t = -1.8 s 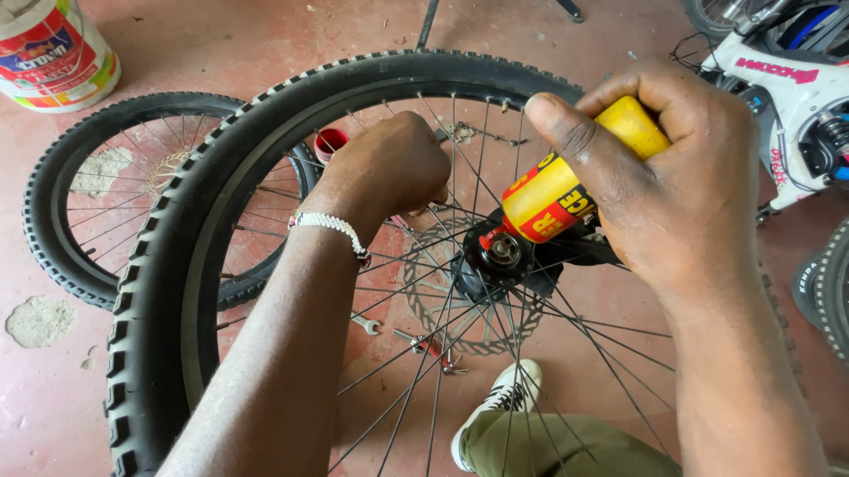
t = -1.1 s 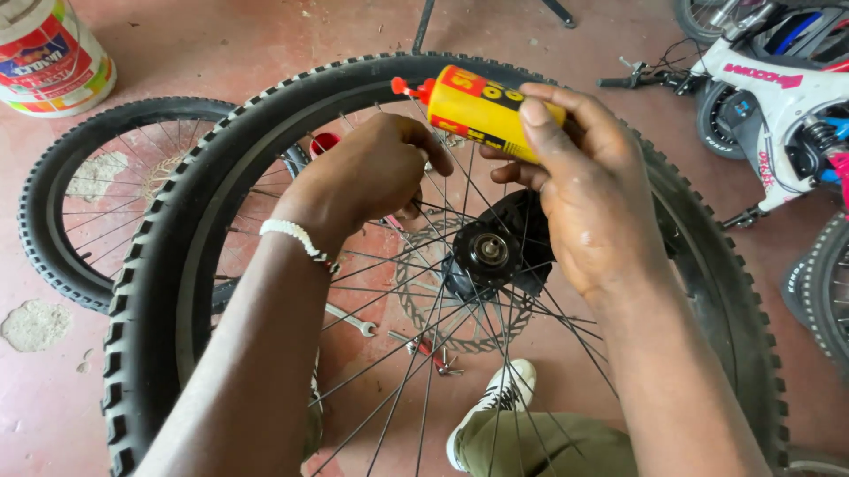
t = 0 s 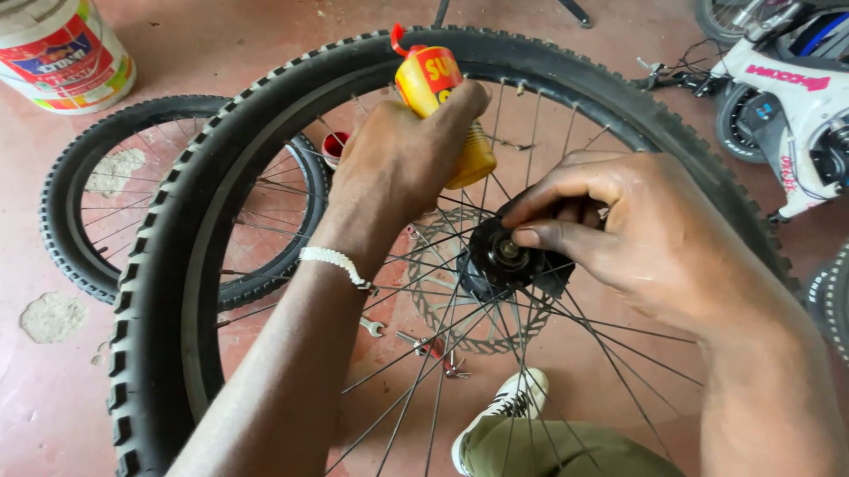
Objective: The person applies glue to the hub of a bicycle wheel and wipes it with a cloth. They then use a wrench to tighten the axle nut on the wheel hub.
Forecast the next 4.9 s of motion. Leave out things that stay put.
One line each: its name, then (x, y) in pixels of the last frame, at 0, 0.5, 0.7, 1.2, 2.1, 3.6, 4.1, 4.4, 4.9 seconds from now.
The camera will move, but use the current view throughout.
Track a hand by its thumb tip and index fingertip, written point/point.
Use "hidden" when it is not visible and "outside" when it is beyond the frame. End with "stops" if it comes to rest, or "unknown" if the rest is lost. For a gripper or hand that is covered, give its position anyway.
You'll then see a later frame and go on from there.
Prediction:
left hand: (470, 94)/(455, 154) (470, 99)/(454, 154) (473, 101)/(456, 147) (477, 102)/(454, 151) (478, 108)/(458, 155) (480, 109)/(451, 163) (482, 113)/(457, 167) stops
right hand: (537, 248)/(517, 229) (510, 259)/(524, 248) (540, 259)/(510, 247) (520, 256)/(513, 250) (508, 262)/(532, 248) (528, 243)/(522, 239) (530, 245)/(527, 242) (522, 241)/(527, 246) (561, 245)/(526, 252)

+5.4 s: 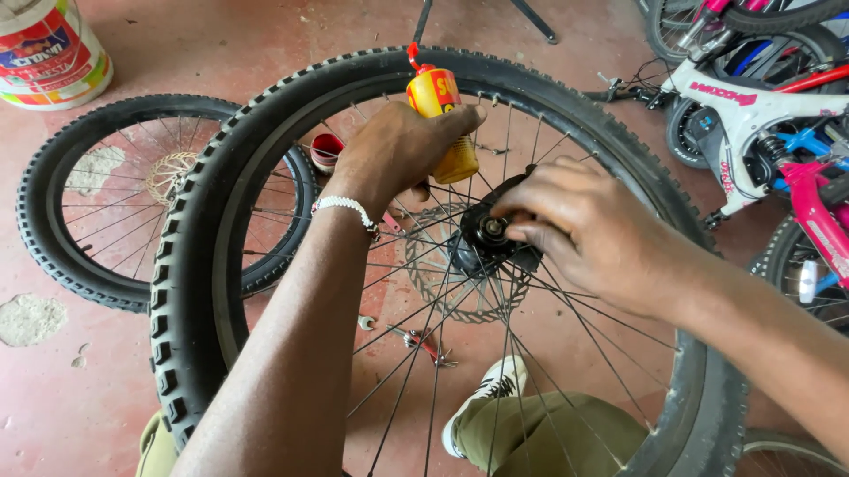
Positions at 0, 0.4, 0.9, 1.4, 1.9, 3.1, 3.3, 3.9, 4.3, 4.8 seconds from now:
yellow glue bottle with red nozzle: (443, 123) (441, 130) (440, 123) (445, 126) (446, 126) (449, 129) (445, 125) (444, 123) (441, 131) (433, 102)
bicycle wheel with knobby tire and brake disc: (479, 245) (476, 247) (477, 243) (478, 245) (479, 247) (482, 249) (487, 244) (490, 241) (482, 242) (484, 205)
black cloth: (525, 219) (525, 219) (525, 219) (525, 219) (525, 219) (525, 219) (525, 219) (550, 216) (553, 215) (529, 183)
left hand: (475, 115)/(444, 158) (473, 120)/(443, 156) (473, 116)/(441, 156) (478, 118)/(441, 161) (478, 119)/(439, 162) (482, 121)/(439, 159) (480, 117)/(446, 163) (475, 111)/(440, 141) (468, 121)/(435, 153) (452, 84)/(434, 122)
right hand: (523, 226)/(503, 211) (494, 225)/(499, 218) (505, 224)/(508, 216) (499, 230)/(503, 220) (502, 231)/(505, 225) (492, 222)/(515, 227) (548, 189)/(562, 200) (584, 179)/(607, 220) (534, 286)/(571, 207) (549, 246)/(553, 180)

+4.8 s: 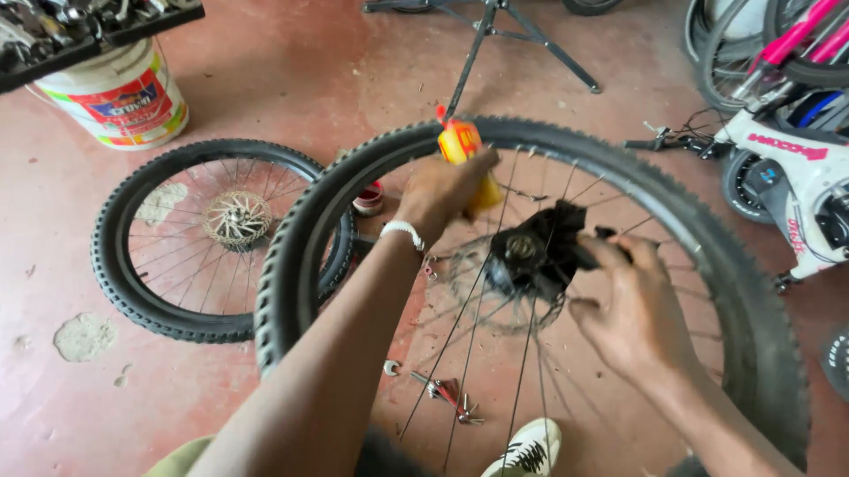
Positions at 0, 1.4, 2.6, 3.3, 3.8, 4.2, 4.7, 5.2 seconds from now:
yellow glue bottle with red nozzle: (468, 166) (360, 249) (361, 273) (354, 279) (365, 293) (363, 296) (429, 234) (495, 281)
black cloth: (562, 241) (571, 293) (571, 293) (571, 293) (571, 293) (571, 293) (571, 293) (562, 290)
black cone wrench with red handle: hidden (401, 228) (401, 228) (395, 259) (383, 252) (382, 261) (467, 224) (562, 283)
small silver combination wrench: hidden hidden hidden (399, 308) (382, 262) (381, 270) (470, 253) (566, 299)
left hand: (486, 151)/(470, 182) (355, 231)/(372, 248) (384, 277)/(361, 272) (377, 284)/(350, 277) (381, 298)/(356, 295) (382, 297)/(351, 295) (449, 229)/(425, 229) (513, 278)/(491, 285)
right hand: (585, 303)/(588, 237) (494, 264)/(522, 266) (395, 274)/(410, 247) (397, 288)/(406, 287) (384, 279)/(392, 270) (384, 292)/(384, 283) (454, 229)/(458, 238) (565, 298)/(572, 303)

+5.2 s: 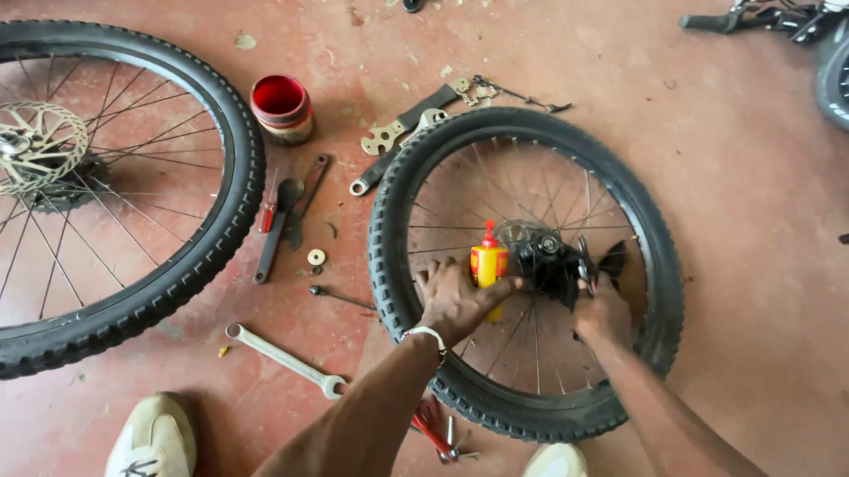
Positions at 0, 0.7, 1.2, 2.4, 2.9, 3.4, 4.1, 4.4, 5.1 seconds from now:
yellow glue bottle with red nozzle: (490, 276) (345, 235) hidden hidden (109, 102) (314, 296) hidden hidden hidden
bicycle wheel with knobby tire and brake disc: (531, 265) (657, 318) (721, 328) hidden outside outside hidden hidden hidden
black cloth: (584, 278) outside outside hidden hidden hidden hidden hidden hidden
small silver combination wrench: (584, 281) hidden hidden hidden hidden hidden hidden hidden outside
left hand: (519, 280)/(484, 276) (447, 250)/(392, 230) unknown
right hand: (584, 281)/(590, 285) outside outside unknown

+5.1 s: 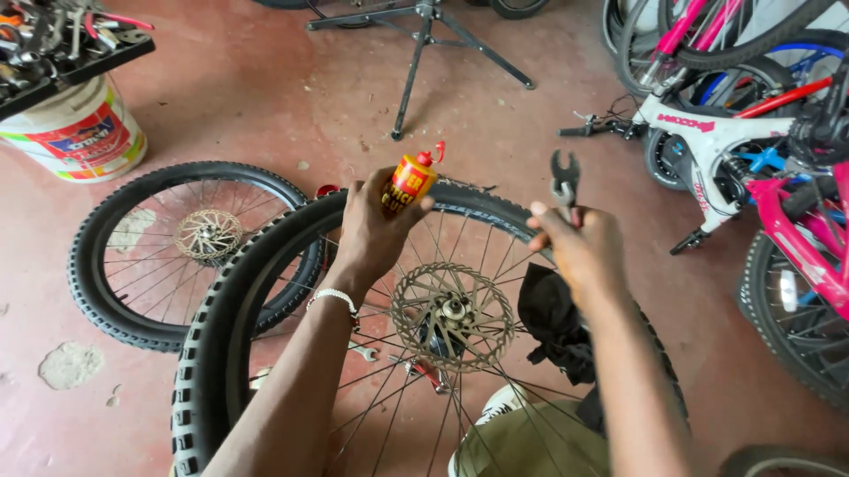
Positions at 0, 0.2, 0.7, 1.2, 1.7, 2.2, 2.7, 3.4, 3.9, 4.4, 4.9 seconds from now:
yellow glue bottle with red nozzle: (407, 186) (373, 184) (401, 226) (403, 240) (414, 272) (419, 277) (415, 272) (409, 254) (416, 272) (354, 249) (384, 296)
black cone wrench with red handle: (569, 201) (510, 224) (502, 231) (492, 241) (491, 244) (491, 249) (493, 247) (490, 252) (487, 254) (482, 250) (471, 249)
small silver combination wrench: (568, 232) (506, 228) (496, 233) (486, 240) (485, 243) (485, 248) (487, 246) (483, 250) (479, 253) (475, 251) (465, 249)
left hand: (435, 202)/(402, 172) (390, 179)/(366, 172) (407, 234)/(378, 210) (422, 250)/(388, 220) (431, 254)/(417, 259) (427, 258)/(410, 263) (418, 249)/(410, 248) (423, 230)/(418, 212) (434, 243)/(420, 237) (349, 222)/(333, 216) (374, 293)/(371, 269)
right hand: (532, 210)/(530, 229) (487, 228)/(498, 253) (483, 241)/(491, 264) (486, 257)/(486, 272) (481, 261)/(485, 271) (481, 267)/(485, 276) (485, 265)/(486, 270) (487, 270)/(486, 272) (475, 267)/(485, 281) (472, 265)/(482, 276) (460, 257)/(475, 285)

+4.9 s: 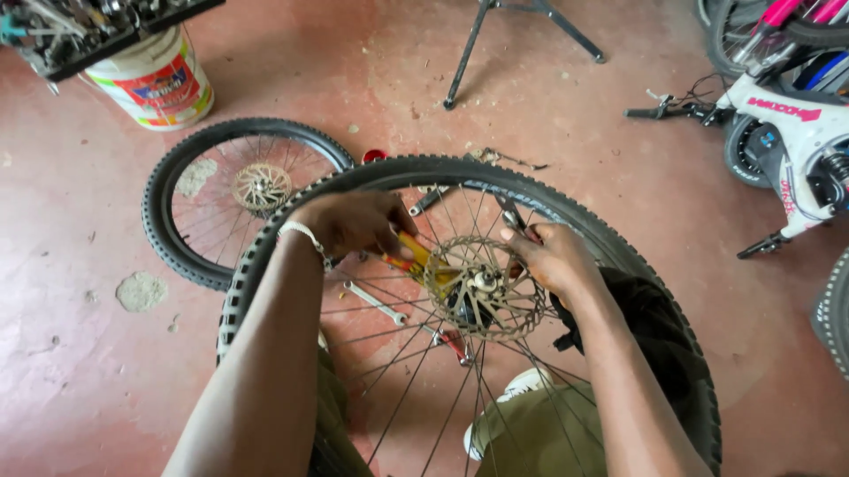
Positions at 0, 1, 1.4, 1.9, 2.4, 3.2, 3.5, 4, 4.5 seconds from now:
yellow glue bottle with red nozzle: (422, 261) (432, 265) (434, 272) (443, 279) stops
black cone wrench with red handle: (520, 225) (517, 226) (516, 226) (521, 223) (569, 200) (599, 308) (591, 291) (533, 269) (429, 278)
small silver combination wrench: (513, 225) (511, 226) (510, 225) (516, 223) (552, 239) (445, 224) (446, 221) (570, 231) (601, 289)
left hand: (414, 260)/(413, 237) (415, 245)/(410, 224) (408, 264)/(395, 254) (408, 224)/(393, 212) (540, 194)/(538, 209) (456, 222)/(454, 218) (449, 228)/(455, 217) (555, 206)/(544, 260) (471, 210)/(466, 264)
right hand: (507, 233)/(519, 264) (490, 236)/(502, 261) (502, 237)/(512, 261) (503, 232)/(527, 255) (545, 175)/(534, 190) (623, 254)/(580, 275) (623, 244)/(569, 257) (567, 220)/(571, 211) (642, 261)/(632, 269)

